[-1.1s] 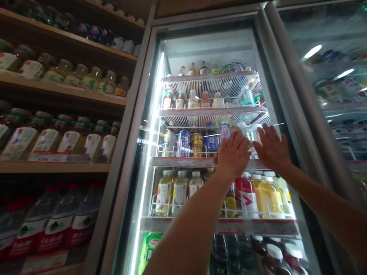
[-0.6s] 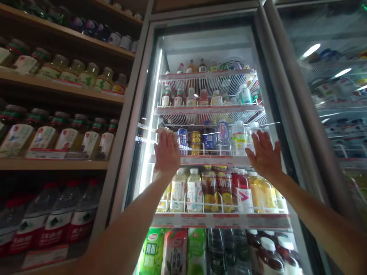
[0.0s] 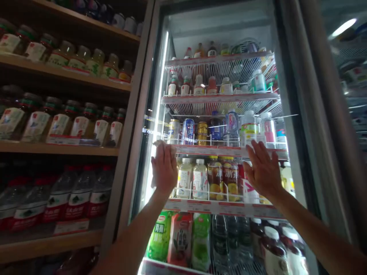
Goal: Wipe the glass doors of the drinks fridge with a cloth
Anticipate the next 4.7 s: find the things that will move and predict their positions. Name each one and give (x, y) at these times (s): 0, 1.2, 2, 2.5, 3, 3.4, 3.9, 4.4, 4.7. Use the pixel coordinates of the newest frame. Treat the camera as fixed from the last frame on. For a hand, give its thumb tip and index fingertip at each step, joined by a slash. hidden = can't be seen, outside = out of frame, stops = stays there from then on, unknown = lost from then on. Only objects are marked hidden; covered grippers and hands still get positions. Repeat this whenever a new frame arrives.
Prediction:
small beige wiping cloth: (160, 151) (225, 199) (203, 255) (158, 233) (169, 206) (195, 191) (167, 166) (213, 176) (148, 156)
left hand: (177, 158)/(172, 145) (230, 221)/(232, 203) outside/(220, 263) (172, 246)/(168, 228) (178, 222)/(177, 204) (203, 213)/(202, 193) (185, 176)/(178, 161) (218, 191)/(220, 175) (163, 160)/(153, 149)
right hand: (244, 162)/(246, 144) (240, 198)/(241, 179) (228, 248)/(222, 228) outside/(237, 257) (253, 256)/(251, 237) (251, 237)/(252, 217) (264, 212)/(269, 194) (266, 204)/(270, 186) (262, 193)/(267, 175)

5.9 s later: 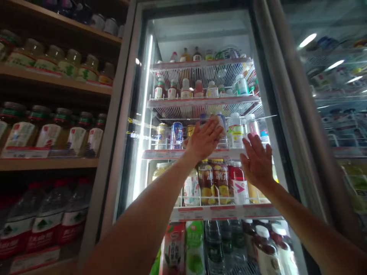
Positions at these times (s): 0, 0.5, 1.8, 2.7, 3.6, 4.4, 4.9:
small beige wiping cloth: (212, 126) (170, 116) (173, 106) (149, 138) (192, 145) (251, 178) (240, 271)
left hand: (216, 139)/(220, 127) (181, 123)/(178, 112) (181, 115)/(180, 105) (166, 145)/(161, 132) (206, 154)/(201, 140) (256, 197)/(267, 187) outside
right hand: (241, 154)/(242, 137) (230, 137)/(230, 123) (240, 129)/(241, 116) (240, 146)/(240, 130) (281, 180)/(284, 160) (308, 200)/(310, 177) (272, 225)/(268, 204)

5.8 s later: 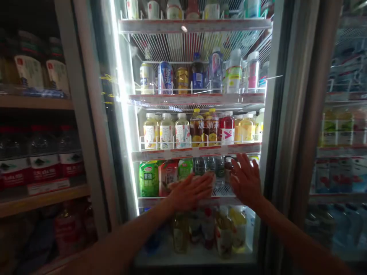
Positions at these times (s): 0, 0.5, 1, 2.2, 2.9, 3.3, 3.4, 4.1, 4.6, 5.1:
small beige wiping cloth: (198, 184) (146, 180) (164, 207) (178, 157) (173, 157) (149, 155) (133, 156) (119, 162) (149, 156) (194, 152)
left hand: (199, 200)/(210, 194) (156, 189)/(164, 181) (167, 215)/(175, 206) (180, 170)/(183, 157) (180, 169)/(179, 155) (160, 165)/(156, 151) (147, 162)/(139, 150) (138, 168)/(128, 156) (159, 169)/(159, 156) (195, 164)/(202, 152)
right hand: (232, 176)/(233, 161) (209, 189)/(205, 174) (199, 193)/(191, 179) (205, 178)/(201, 164) (211, 174)/(211, 159) (213, 174)/(213, 158) (215, 174)/(216, 159) (218, 173)/(219, 158) (214, 174)/(213, 158) (232, 172)/(233, 157)

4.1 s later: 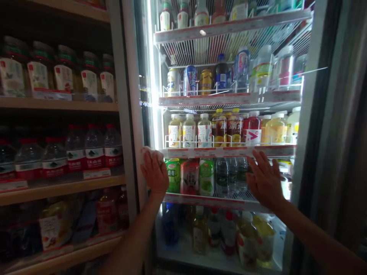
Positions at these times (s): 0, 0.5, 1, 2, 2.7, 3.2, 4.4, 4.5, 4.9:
small beige wiping cloth: (150, 157) (176, 152) (219, 150) (292, 183) (289, 163) (304, 148) (290, 141) (298, 143) (226, 162)
left hand: (166, 163)/(157, 151) (185, 165)/(185, 153) (220, 162)/(228, 151) (292, 193)/(306, 191) (291, 178)/(304, 164) (183, 156)/(175, 141) unknown
right hand: (245, 173)/(248, 157) (241, 174)/(241, 157) (261, 173)/(264, 157) (324, 195)/(338, 176) (306, 195)/(314, 177) (292, 150)/(299, 143) (275, 153)/(278, 139) (285, 147)/(302, 131) (229, 166)/(224, 153)

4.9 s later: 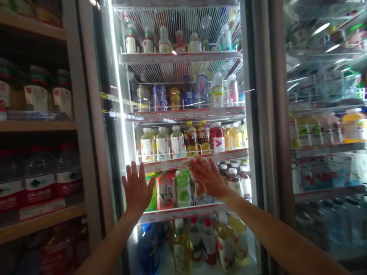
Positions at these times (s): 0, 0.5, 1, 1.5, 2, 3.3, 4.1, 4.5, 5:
small beige wiping cloth: (196, 171) (191, 174) (189, 197) (186, 218) (218, 218) (178, 209) (120, 221) (121, 167) (163, 151)
left hand: (153, 176)/(141, 163) (153, 179)/(143, 165) (155, 201)/(151, 186) (165, 212)/(159, 195) (184, 228)/(182, 210) (146, 222)/(143, 206) (97, 246)/(90, 228) (105, 222)/(99, 205) (131, 179)/(123, 164)
right hand: (200, 174)/(194, 163) (194, 182)/(185, 171) (193, 201)/(181, 191) (192, 220)/(178, 212) (215, 216)/(211, 203) (183, 218)/(171, 209) (123, 238)/(107, 231) (122, 186)/(104, 174) (161, 152)/(157, 136)

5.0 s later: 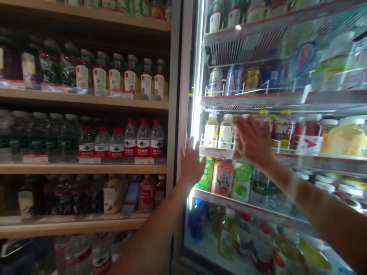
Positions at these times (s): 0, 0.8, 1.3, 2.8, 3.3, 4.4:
small beige wiping cloth: (240, 137) (324, 143) (336, 142) (336, 126) (296, 117) (347, 115)
left hand: (202, 157)/(198, 142) (238, 139)/(229, 124) (238, 139)/(230, 123) (236, 141)/(230, 125) (229, 129)/(223, 115) (232, 132)/(223, 115)
right hand: (236, 138)/(235, 121) (325, 146)/(339, 123) (328, 145)/(347, 120) (326, 125)/(338, 100) (296, 121)/(296, 98) (326, 111)/(354, 84)

